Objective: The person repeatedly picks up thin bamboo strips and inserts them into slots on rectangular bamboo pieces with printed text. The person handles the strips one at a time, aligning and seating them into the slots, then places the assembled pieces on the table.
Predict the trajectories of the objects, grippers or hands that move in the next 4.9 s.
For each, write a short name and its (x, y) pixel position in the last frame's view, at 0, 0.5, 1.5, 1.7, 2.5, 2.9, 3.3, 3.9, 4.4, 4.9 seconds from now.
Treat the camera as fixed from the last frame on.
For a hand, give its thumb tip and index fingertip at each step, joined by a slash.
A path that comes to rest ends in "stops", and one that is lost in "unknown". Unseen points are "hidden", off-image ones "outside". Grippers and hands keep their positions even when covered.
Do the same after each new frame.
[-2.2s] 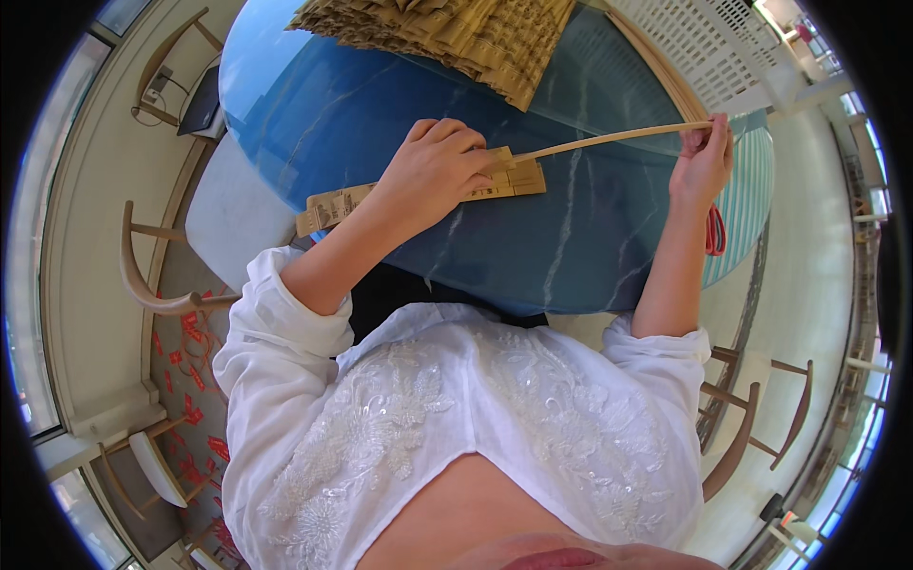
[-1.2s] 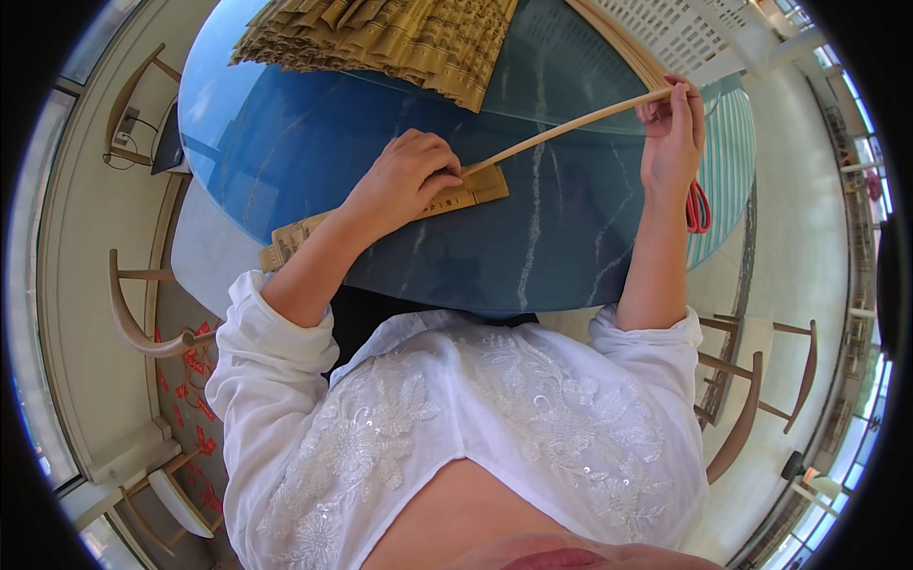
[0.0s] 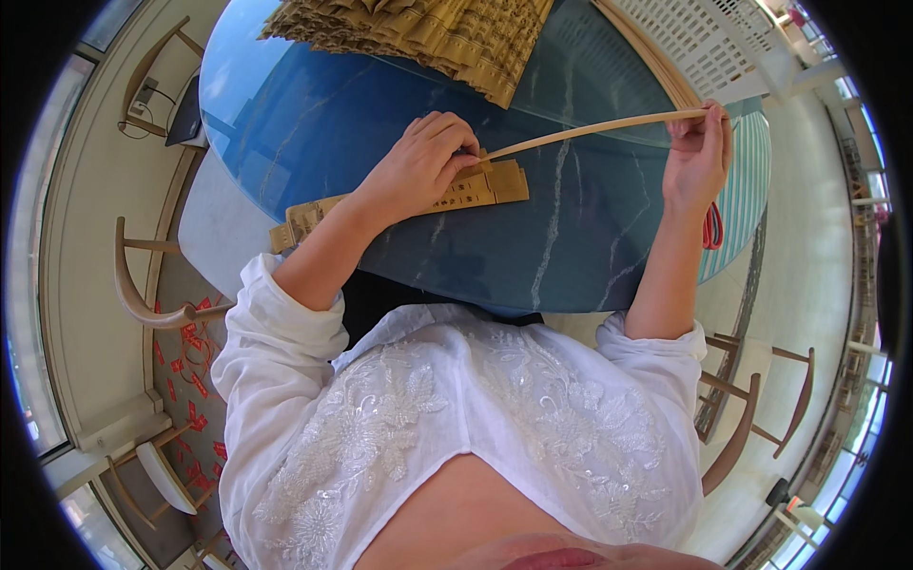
printed tan bamboo sleeve: (392, 197) (392, 192) (422, 156) (418, 155) (422, 152) (427, 149) (414, 152) (404, 161) (402, 161) (397, 161)
thin bamboo strip: (593, 128) (565, 128) (543, 134) (539, 133) (533, 136) (537, 141) (522, 154) hidden hidden hidden
left hand: (467, 159)/(468, 151) (470, 156)/(472, 147) (481, 168)/(481, 120) (477, 167)/(476, 120) (478, 165)/(481, 116) (486, 164)/(485, 119) (474, 168)/(477, 126) (467, 168)/(470, 130) stops
right hand: (718, 110)/(702, 104) (671, 100)/(652, 96) (549, 144)/(537, 101) (564, 134)/(563, 109) (543, 154)/(545, 126) (546, 158)/(549, 132) (526, 186)/(535, 154) (677, 119)/(684, 115) (676, 119)/(684, 121) (770, 147)/(763, 139)

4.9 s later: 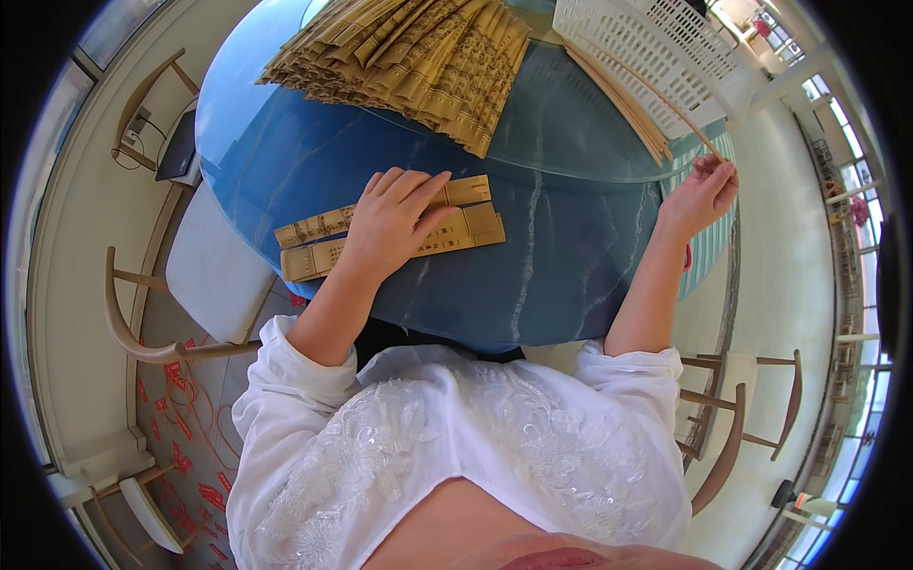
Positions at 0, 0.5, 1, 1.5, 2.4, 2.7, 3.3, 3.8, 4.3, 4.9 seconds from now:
printed tan bamboo sleeve: (382, 208) (381, 208) (381, 208) (379, 206) (421, 201) (416, 198) (412, 201) (484, 131) outside hidden
thin bamboo strip: (665, 100) (593, 170) (584, 163) (504, 171) (529, 181) (525, 179) hidden hidden hidden hidden
left hand: (448, 213)/(447, 174) (447, 212)/(445, 173) (446, 211)/(446, 171) (442, 204)/(442, 168) (451, 213)/(462, 174) (446, 211)/(461, 172) (449, 206)/(465, 174) (356, 173)/(360, 150) (341, 38)/(334, 25) (401, 235)/(403, 197)
right hand: (728, 165)/(721, 159) (716, 161)/(703, 155) (693, 150)/(685, 148) (555, 155)/(551, 161) (536, 169)/(500, 166) (536, 173)/(511, 178) (529, 165)/(512, 169) (610, 127)/(593, 130) (601, 125)/(582, 127) (642, 154)/(651, 150)

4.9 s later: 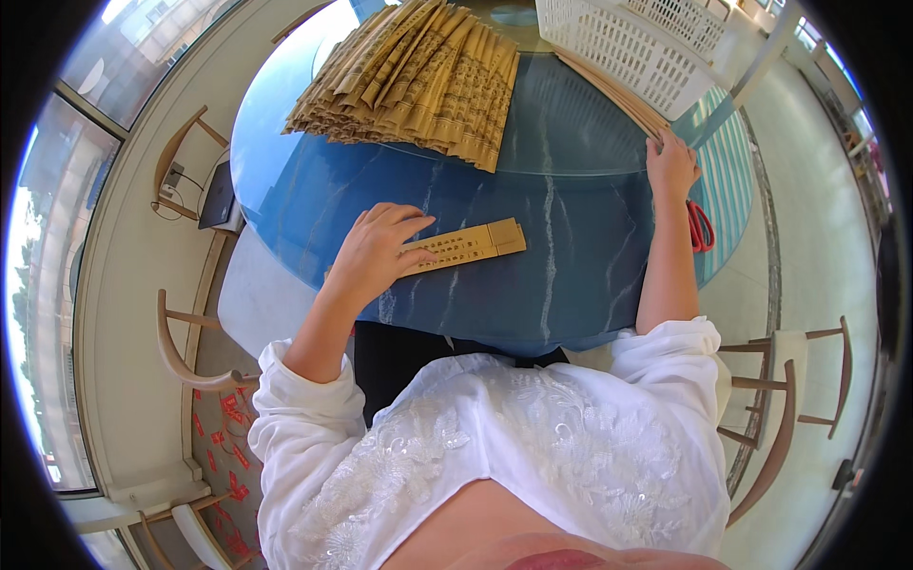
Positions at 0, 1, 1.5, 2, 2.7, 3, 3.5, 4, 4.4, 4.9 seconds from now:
printed tan bamboo sleeve: (428, 252) (425, 257) (418, 254) (417, 256) (411, 251) (414, 257) (410, 257) (403, 264) (404, 265) (410, 270)
thin bamboo strip: hidden (616, 86) (586, 178) (581, 182) (580, 183) (581, 187) (577, 183) (571, 187) (569, 191) (567, 183)
left hand: (431, 252)/(428, 218) (409, 253)/(407, 246) (409, 259)/(401, 255) (413, 245)/(400, 247) (422, 262)/(410, 256) (420, 269)/(408, 264) (401, 250)/(391, 250) (472, 260)/(474, 247) (482, 256)/(482, 246) (484, 243)/(478, 237)
right hand: (651, 142)/(659, 136) (693, 116)/(683, 114) (667, 114)/(654, 121) (660, 111)/(647, 121) (657, 111)/(645, 123) (657, 111)/(646, 122) (655, 112)/(642, 120) (646, 110)/(635, 122) stops

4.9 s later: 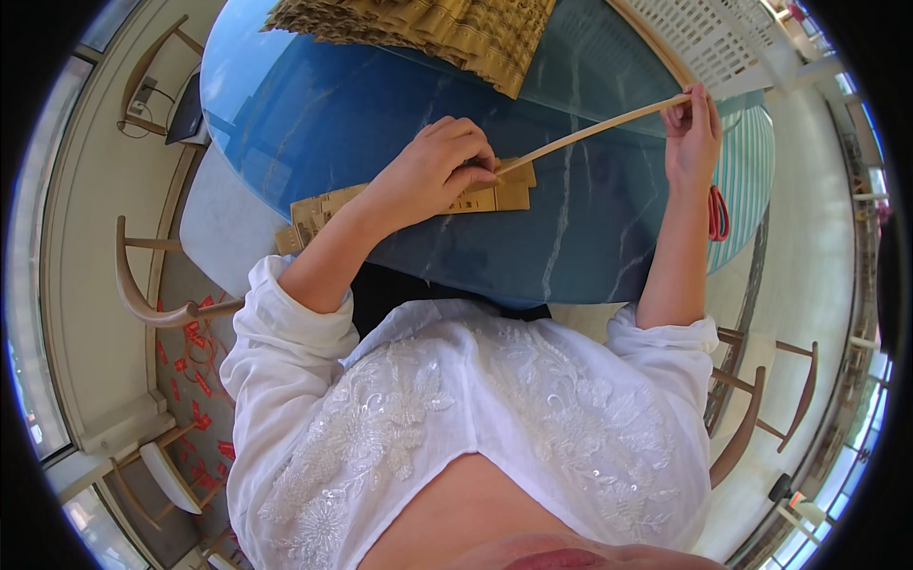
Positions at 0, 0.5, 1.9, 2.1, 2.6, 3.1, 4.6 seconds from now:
printed tan bamboo sleeve: (397, 198) (406, 187) (424, 146) (426, 149) (418, 147) stops
thin bamboo strip: (592, 130) (535, 138) hidden hidden hidden hidden hidden
thin bamboo strip: hidden hidden hidden hidden (648, 46) (658, 106) (640, 107)
left hand: (489, 178)/(484, 170) (500, 153)/(494, 137) (464, 154)/(461, 116) (464, 156)/(462, 120) (462, 153)/(458, 115) stops
right hand: (700, 84)/(682, 89) (569, 122)/(549, 124) (666, 94)/(673, 82) (685, 114)/(693, 108) (699, 103)/(700, 103) (770, 133)/(757, 122) (746, 112)/(737, 106)

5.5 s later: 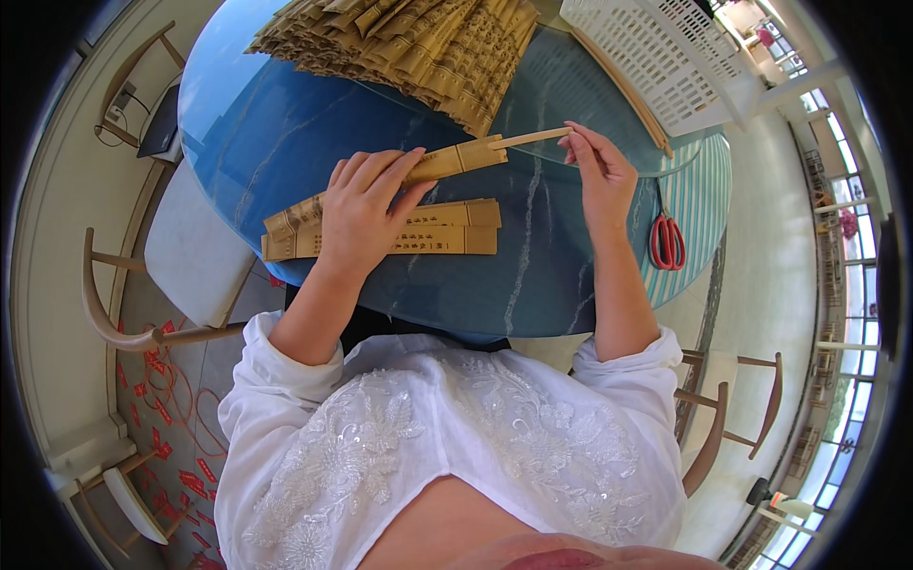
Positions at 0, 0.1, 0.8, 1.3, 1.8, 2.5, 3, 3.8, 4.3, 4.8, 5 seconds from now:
printed tan bamboo sleeve: (385, 181) (385, 181) (389, 183) (389, 181) (393, 184) (404, 186) (439, 163) outside hidden hidden hidden
thin bamboo strip: (526, 138) (526, 135) (504, 151) (503, 146) (508, 159) hidden hidden hidden hidden hidden hidden
left hand: (422, 184)/(417, 148) (421, 183)/(417, 148) (428, 188)/(426, 155) (430, 187)/(426, 152) (433, 194)/(432, 157) (440, 199)/(443, 164) (422, 188)/(425, 151) outside (341, 2)/outside (388, 257)/(394, 226) (387, 254)/(392, 226)
right hand: (569, 139)/(566, 118) (562, 142)/(565, 117) (501, 190)/(504, 137) (506, 180)/(509, 139) (513, 176)/(510, 142) (519, 167)/(492, 166) (566, 137)/(544, 136) (609, 117)/(604, 108) (641, 149)/(656, 141) (644, 147)/(651, 149) (641, 143)/(648, 142)

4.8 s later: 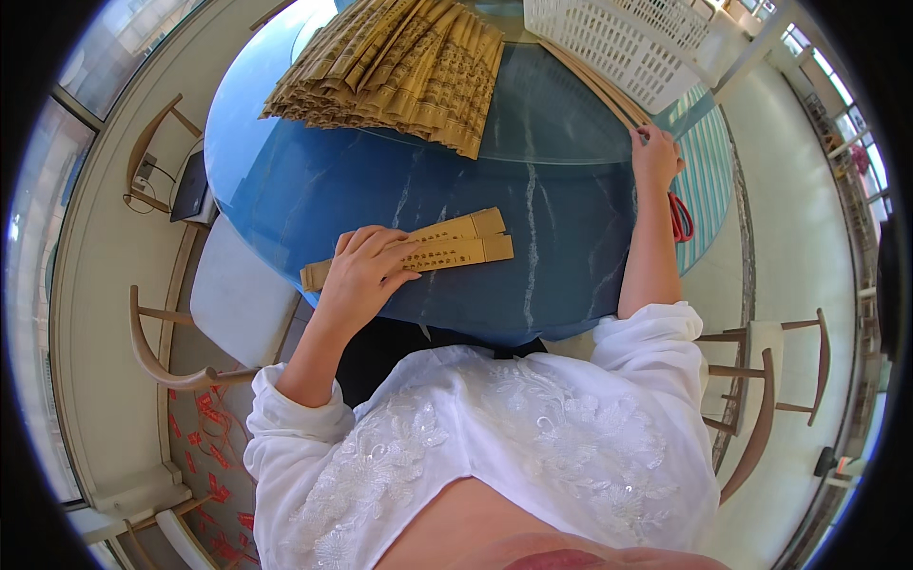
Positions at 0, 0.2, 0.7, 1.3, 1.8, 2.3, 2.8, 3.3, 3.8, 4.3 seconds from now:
printed tan bamboo sleeve: (409, 259) (410, 260) (404, 249) (394, 256) (376, 253) (371, 258) (371, 259) (371, 259) (369, 257) (360, 243)
thin bamboo strip: hidden hidden (596, 77) (596, 73) (598, 71) (542, 186) (538, 186) (531, 175) (528, 171) (487, 179)
left hand: (413, 274)/(413, 246) (412, 272)/(412, 247) (401, 260)/(401, 246) (395, 268)/(389, 260) (355, 248)/(349, 246) (435, 255)/(435, 237) (440, 249)/(439, 237) (439, 240)/(436, 235) (437, 231)/(432, 227) (434, 213)/(425, 194)
right hand: (633, 133)/(641, 132) (630, 129)/(636, 126) (628, 130)/(632, 125) (640, 116)/(644, 117) (672, 105)/(662, 107) (620, 103)/(606, 115) (618, 103)/(605, 116) (617, 102)/(606, 114) (609, 106)/(602, 119) (546, 147)/(547, 154)

